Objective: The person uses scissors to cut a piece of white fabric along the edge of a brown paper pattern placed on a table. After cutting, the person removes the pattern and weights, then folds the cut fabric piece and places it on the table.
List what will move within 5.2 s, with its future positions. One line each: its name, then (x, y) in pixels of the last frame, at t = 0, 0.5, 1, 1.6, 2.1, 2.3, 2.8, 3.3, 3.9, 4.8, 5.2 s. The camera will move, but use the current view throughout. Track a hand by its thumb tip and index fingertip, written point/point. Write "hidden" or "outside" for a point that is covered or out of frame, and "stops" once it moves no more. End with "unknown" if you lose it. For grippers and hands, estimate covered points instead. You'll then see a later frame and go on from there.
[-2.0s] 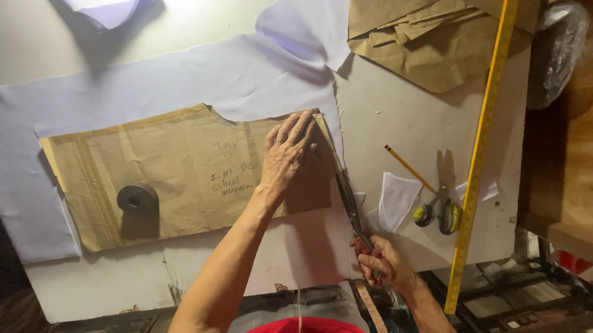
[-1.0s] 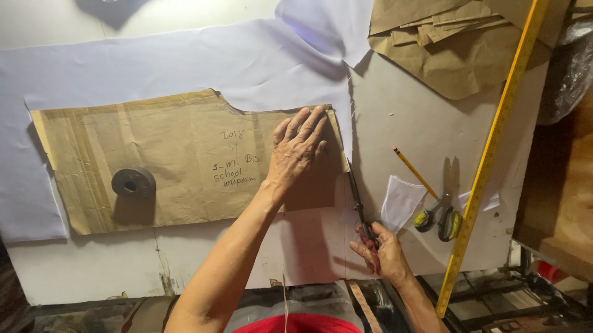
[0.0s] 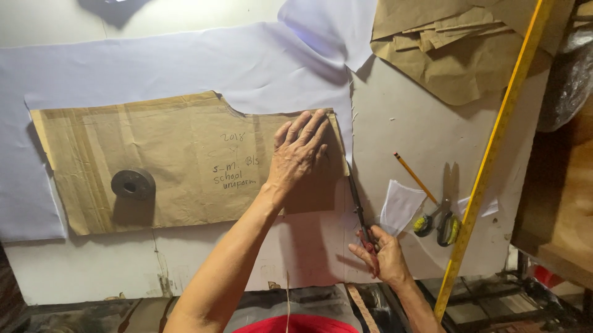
red-handled tailor's shears: (359, 215) (358, 209) (355, 201) (354, 193) (353, 187) (353, 186) (352, 179) (351, 172) (350, 167) (379, 140) (387, 107)
right hand: (350, 248)/(359, 239) (347, 241)/(356, 234) (346, 234)/(355, 227) (344, 225)/(353, 217) (345, 219)/(352, 209) (344, 218)/(354, 210) (342, 211)/(353, 200) (341, 204)/(352, 198) (338, 198)/(350, 192) (397, 173)/(391, 160) (417, 133)/(401, 109)

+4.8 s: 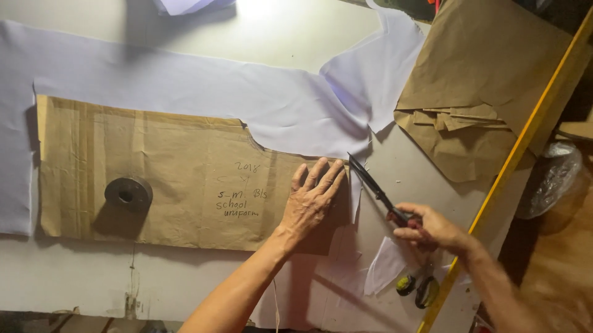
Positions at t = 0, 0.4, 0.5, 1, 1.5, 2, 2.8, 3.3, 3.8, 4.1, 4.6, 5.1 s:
red-handled tailor's shears: (384, 198) (397, 172) (397, 169) (394, 166) (385, 166) (377, 166) (360, 167) (351, 168) (348, 167) (344, 167) (339, 165) (330, 162)
left hand: (334, 195)/(344, 172) (328, 191)/(343, 171) (328, 192)/(344, 171) (330, 191)/(342, 173) (277, 177)/(284, 165) (295, 183)/(297, 160) (294, 183)/(282, 157) (291, 183)/(278, 159) (290, 182)/(280, 158) (288, 182)/(279, 158) (275, 172)/(275, 160) (263, 163)/(250, 133)
right hand: (395, 234)/(391, 220) (423, 203)/(409, 175) (425, 200)/(409, 172) (421, 194)/(410, 169) (411, 194)/(398, 168) (403, 194)/(390, 168) (389, 187)/(376, 170) (378, 188)/(365, 168) (370, 192)/(361, 170) (368, 191)/(358, 169) (361, 192)/(353, 171) (349, 193)/(346, 170)

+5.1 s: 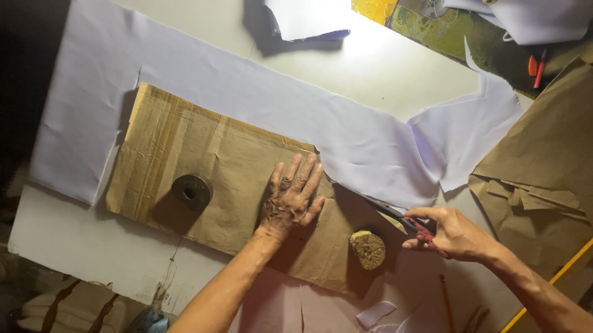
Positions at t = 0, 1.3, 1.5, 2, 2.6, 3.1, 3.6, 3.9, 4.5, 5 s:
red-handled tailor's shears: (389, 211) (370, 217) (368, 219) (360, 223) (348, 224) (342, 222) (337, 222) (333, 222) (328, 217) (324, 218)
left hand: (325, 196)/(321, 164) (317, 185)/(319, 152) (316, 184)/(319, 150) (306, 181)/(317, 151) stops
right hand: (405, 250)/(403, 222) (377, 265)/(382, 241) (373, 263)/(378, 242) (358, 261)/(373, 252) (334, 262)/(354, 259) (331, 257)/(353, 248) (321, 254)/(347, 254) (315, 256)/(336, 250) (308, 249)/(331, 252) (299, 246)/(321, 247)

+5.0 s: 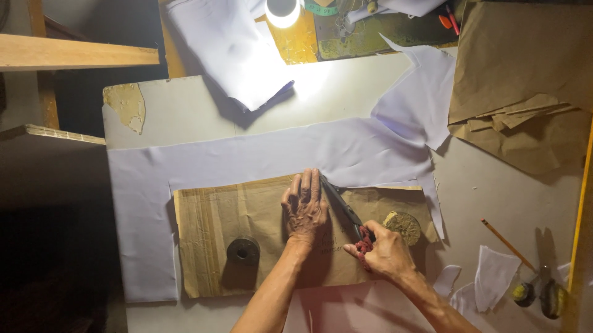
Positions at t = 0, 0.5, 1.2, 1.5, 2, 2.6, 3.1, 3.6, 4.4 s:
red-handled tailor's shears: (352, 216) (349, 214) (347, 216) (355, 204) (371, 168) (373, 159) (359, 161) (347, 164) (320, 165)
left hand: (320, 198)/(315, 170) (321, 199)/(315, 170) (323, 199)/(317, 170) (321, 196)/(314, 170) (322, 194)/(315, 172) (322, 195)/(312, 174) (324, 194)/(312, 174) (318, 195)/(310, 177) (315, 199)/(311, 183)
right hand: (345, 249)/(363, 241) (339, 248)/(357, 238) (343, 247)/(355, 243) (363, 234)/(370, 231) (398, 192)/(393, 181) (401, 171)/(390, 165) (385, 178)/(377, 167) (371, 183)/(369, 169) (346, 186)/(344, 174)

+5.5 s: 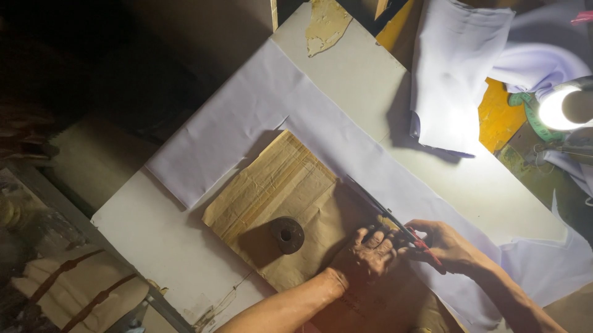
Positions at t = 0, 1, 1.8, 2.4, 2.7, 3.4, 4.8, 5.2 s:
red-handled tailor's shears: (391, 217) (369, 195) (353, 180) (335, 163) (333, 161) (352, 166) outside outside
left hand: (389, 257)/(394, 250) (383, 257)/(393, 247) (381, 253)/(393, 236) (384, 258)/(397, 238) (384, 257)/(396, 237) (382, 265)/(397, 246) outside/(230, 312) (283, 279)/(272, 241)
right hand: (403, 252)/(401, 246) (374, 228)/(370, 217) (356, 209)/(361, 204) (338, 194)/(345, 188) (340, 190)/(346, 187) (356, 201)/(367, 193) outside outside

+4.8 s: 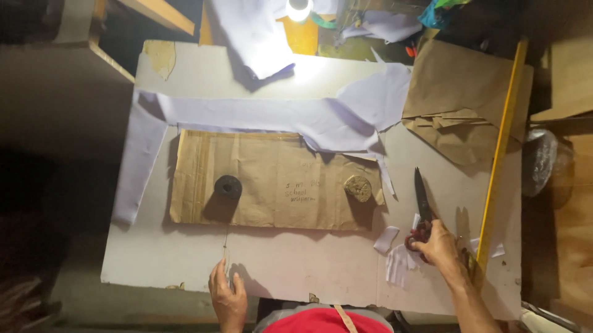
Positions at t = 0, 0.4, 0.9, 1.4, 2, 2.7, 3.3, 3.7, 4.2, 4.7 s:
brown paper pattern with handwriting: (276, 182) (276, 182) (276, 182) (276, 182) (276, 182) (271, 188) (285, 186) (283, 182) (269, 209) (235, 258)
dark metal ring weight: (227, 188) (227, 188) (231, 188) (228, 188) (292, 116) (298, 109) stops
round tan stone weight: (358, 188) (358, 188) (355, 187) (371, 119) (367, 123) stops
left hand: (234, 273)/(224, 259) (241, 215)/(216, 196) (243, 197)/(227, 171) (241, 196)/(228, 170) (300, 127)/(293, 106) (282, 238)/(271, 205) (266, 232)/(267, 199) (255, 207)/(265, 187) (240, 233)/(258, 222) (169, 257)/(174, 225)
right hand: (413, 240)/(428, 228) (343, 206)/(359, 177) (359, 195)/(353, 178) (356, 130)/(365, 115) (361, 239)/(377, 232) (359, 224)/(363, 237) (370, 211)/(380, 233) (368, 246)/(370, 265) (319, 161)/(337, 149) (292, 241)/(282, 228)

